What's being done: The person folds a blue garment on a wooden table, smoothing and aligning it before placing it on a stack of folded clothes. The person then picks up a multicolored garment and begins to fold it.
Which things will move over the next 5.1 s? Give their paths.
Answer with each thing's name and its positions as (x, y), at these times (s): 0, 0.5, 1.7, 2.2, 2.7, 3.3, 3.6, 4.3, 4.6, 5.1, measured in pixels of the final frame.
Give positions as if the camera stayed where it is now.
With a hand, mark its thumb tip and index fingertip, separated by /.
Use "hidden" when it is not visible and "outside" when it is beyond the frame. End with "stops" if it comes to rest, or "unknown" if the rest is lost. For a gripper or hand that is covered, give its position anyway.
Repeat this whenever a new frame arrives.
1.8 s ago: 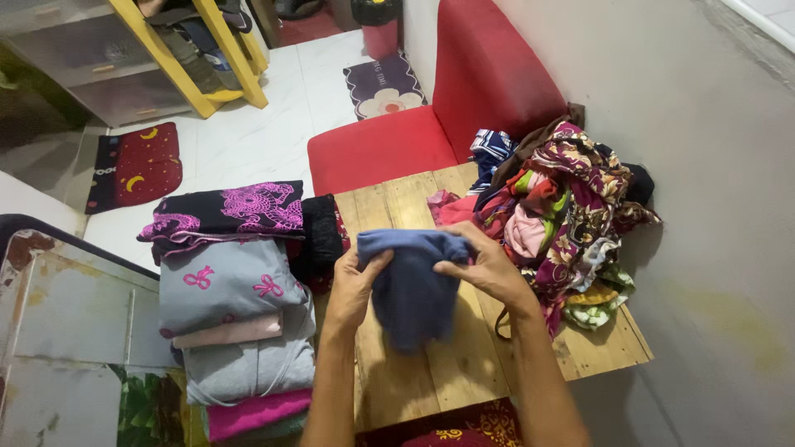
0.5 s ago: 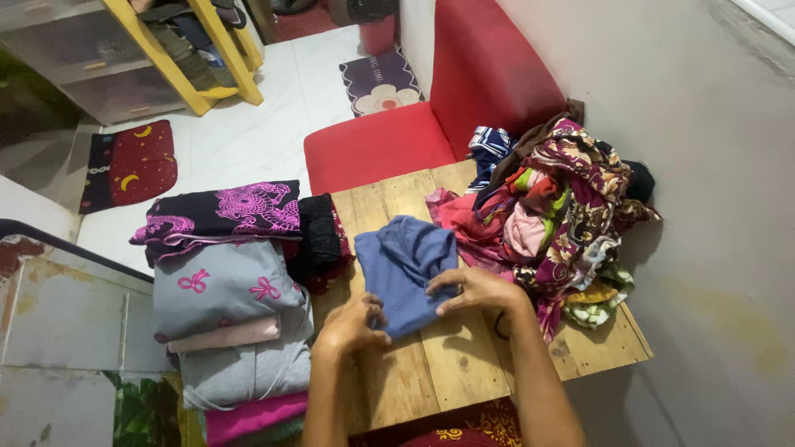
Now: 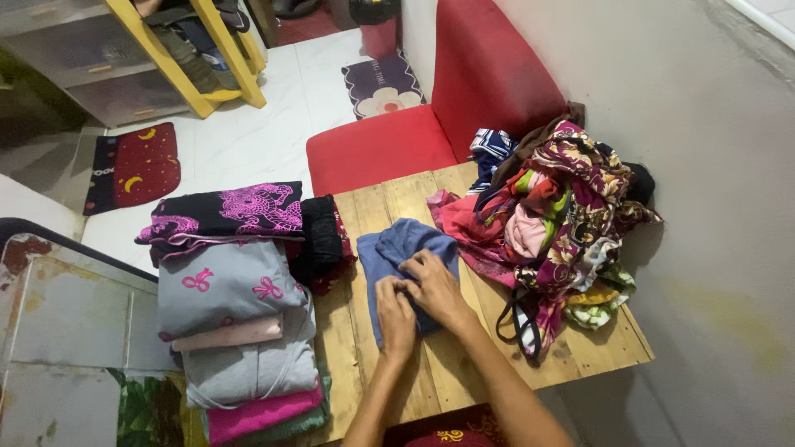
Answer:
left hand: (401, 291)/(401, 281) (417, 295)/(408, 270) (407, 283)/(387, 263) (412, 273)/(396, 250) (443, 285)/(420, 250) unknown
right hand: (405, 282)/(403, 266) (438, 248)/(450, 257) (432, 255)/(432, 237) (440, 253)/(442, 235) (444, 250)/(449, 232) (443, 257)/(448, 238) (441, 257)/(446, 237) (445, 252)/(453, 245) (439, 240)/(453, 240) (444, 241)/(447, 239)

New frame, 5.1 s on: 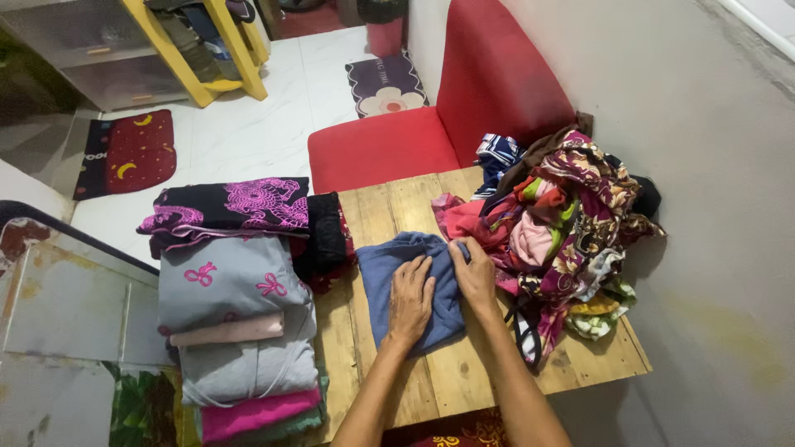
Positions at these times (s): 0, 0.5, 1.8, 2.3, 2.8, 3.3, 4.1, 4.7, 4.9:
blue garment: (412, 292) (407, 293) (408, 297) (409, 296) (411, 295) (406, 296) (408, 285) (405, 268) (404, 267)
left hand: (433, 279)/(429, 259) (431, 283)/(428, 261) (412, 249)/(401, 236) (412, 247)/(403, 244) (415, 270)/(418, 258) (409, 283)/(408, 255) (446, 344)/(435, 305) (414, 297)/(413, 291) (405, 289)/(406, 285)
right hand: (454, 246)/(457, 243) (415, 262)/(426, 239) (417, 292)/(416, 276) (419, 275)/(420, 256) (418, 280)/(418, 268) (425, 277)/(420, 266) (428, 270)/(419, 265) (434, 264)/(423, 262) (424, 304)/(418, 266)

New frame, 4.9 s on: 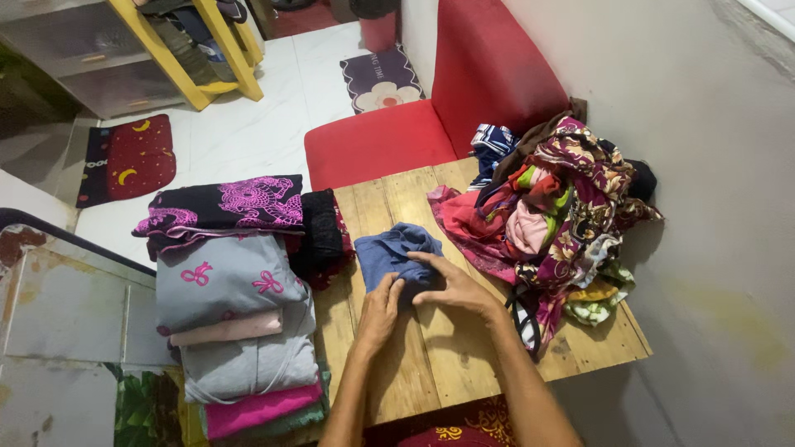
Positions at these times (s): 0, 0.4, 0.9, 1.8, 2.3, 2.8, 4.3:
blue garment: (399, 261) (404, 270) (411, 265) (411, 268) (413, 253) (415, 262) (415, 265)
left hand: (401, 282)/(402, 279) (359, 264)/(396, 271) (381, 269)/(377, 265) (432, 302)/(428, 256) (408, 258)/(394, 238) (400, 275)/(366, 254) (374, 266)/(374, 265)
right hand: (420, 297)/(413, 259) (430, 269)/(427, 260) (436, 244)/(443, 248) (432, 249)/(448, 245) (441, 251)/(448, 220) (436, 253)/(448, 230) (412, 260)/(418, 261)

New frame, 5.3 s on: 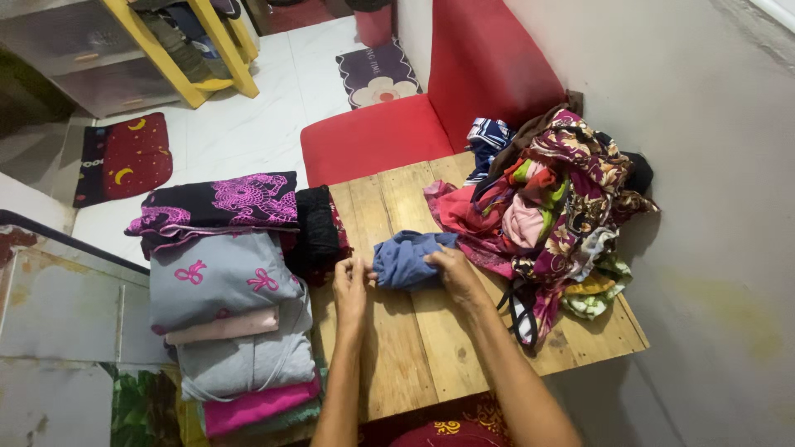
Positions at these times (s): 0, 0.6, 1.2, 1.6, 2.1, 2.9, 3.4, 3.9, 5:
blue garment: (411, 260) (410, 259) (401, 253) (396, 250) (409, 250) (424, 278) (411, 287) (405, 284) (404, 286)
left hand: (359, 259)/(365, 262) (395, 269)/(375, 252) (374, 252)/(384, 257) (346, 245)/(341, 248) (371, 247)/(376, 245) (417, 275)/(408, 251) (380, 239)/(377, 237) (355, 240)/(353, 233) (358, 254)/(361, 241)
right hand: (426, 254)/(420, 250) (428, 245)/(421, 244) (414, 253)/(417, 237) (459, 221)/(467, 211) (405, 257)/(402, 247) (448, 217)/(424, 232) (409, 257)/(418, 226) (430, 254)/(432, 241) (441, 259)/(451, 248)

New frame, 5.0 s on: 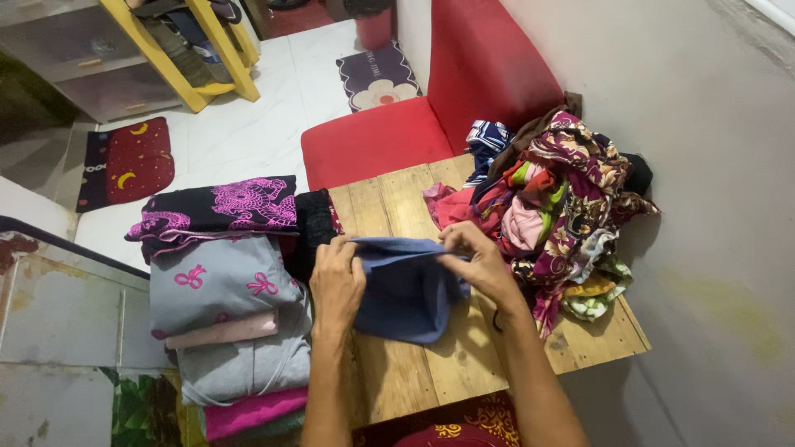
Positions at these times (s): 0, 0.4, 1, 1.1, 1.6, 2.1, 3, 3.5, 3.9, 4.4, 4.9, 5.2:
blue garment: (404, 288) (404, 281) (429, 271) (435, 275) (430, 288) (403, 317) (392, 287) (401, 297) (397, 297) (391, 302) (389, 299) (384, 292)
left hand: (358, 256)/(360, 244) (378, 250)/(363, 234) (420, 279)/(403, 245) (412, 281)/(401, 250) (392, 253)/(389, 261) (379, 266)/(406, 263) (344, 250)/(361, 228) (374, 269)/(392, 247) (358, 268)/(377, 246) (354, 272)/(373, 251) stops
right hand: (441, 261)/(451, 250) (444, 235)/(446, 218) (467, 219)/(455, 221) (487, 212)/(471, 214) (476, 210)/(463, 205) (442, 253)/(425, 230) (463, 230)/(467, 205) (444, 221)/(439, 200) (445, 232)/(438, 229) (466, 213)/(462, 211) (441, 227)/(443, 229) (425, 273)/(419, 255)

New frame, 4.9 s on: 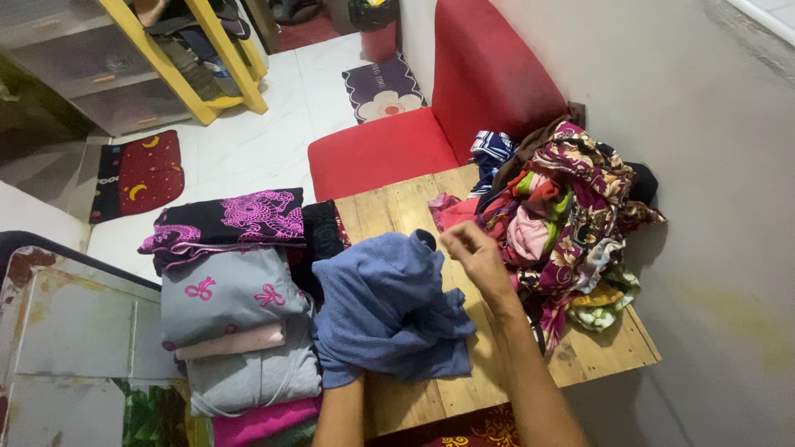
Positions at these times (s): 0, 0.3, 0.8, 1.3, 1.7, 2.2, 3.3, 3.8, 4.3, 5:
blue garment: (390, 309) (385, 303) (413, 291) (424, 254) (431, 256) (424, 265) (424, 278) (426, 282) (430, 274) (417, 259)
left hand: (352, 284)/(372, 261) (351, 282)/(371, 260) (344, 288)/(367, 266) (337, 276)/(353, 255) (338, 267)/(370, 249) (349, 278)/(346, 262) (404, 290)/(393, 257) (436, 291)/(421, 249) (396, 262)/(410, 262) (314, 253)/(295, 251)
right hand: (440, 237)/(443, 239) (426, 283)/(419, 265) (486, 216)/(475, 209) (507, 214)/(500, 202) (522, 214)/(515, 205) (527, 219)/(525, 216) (455, 232)/(474, 215) (433, 254)/(432, 247) (459, 229)/(454, 225) (521, 210)/(527, 201)

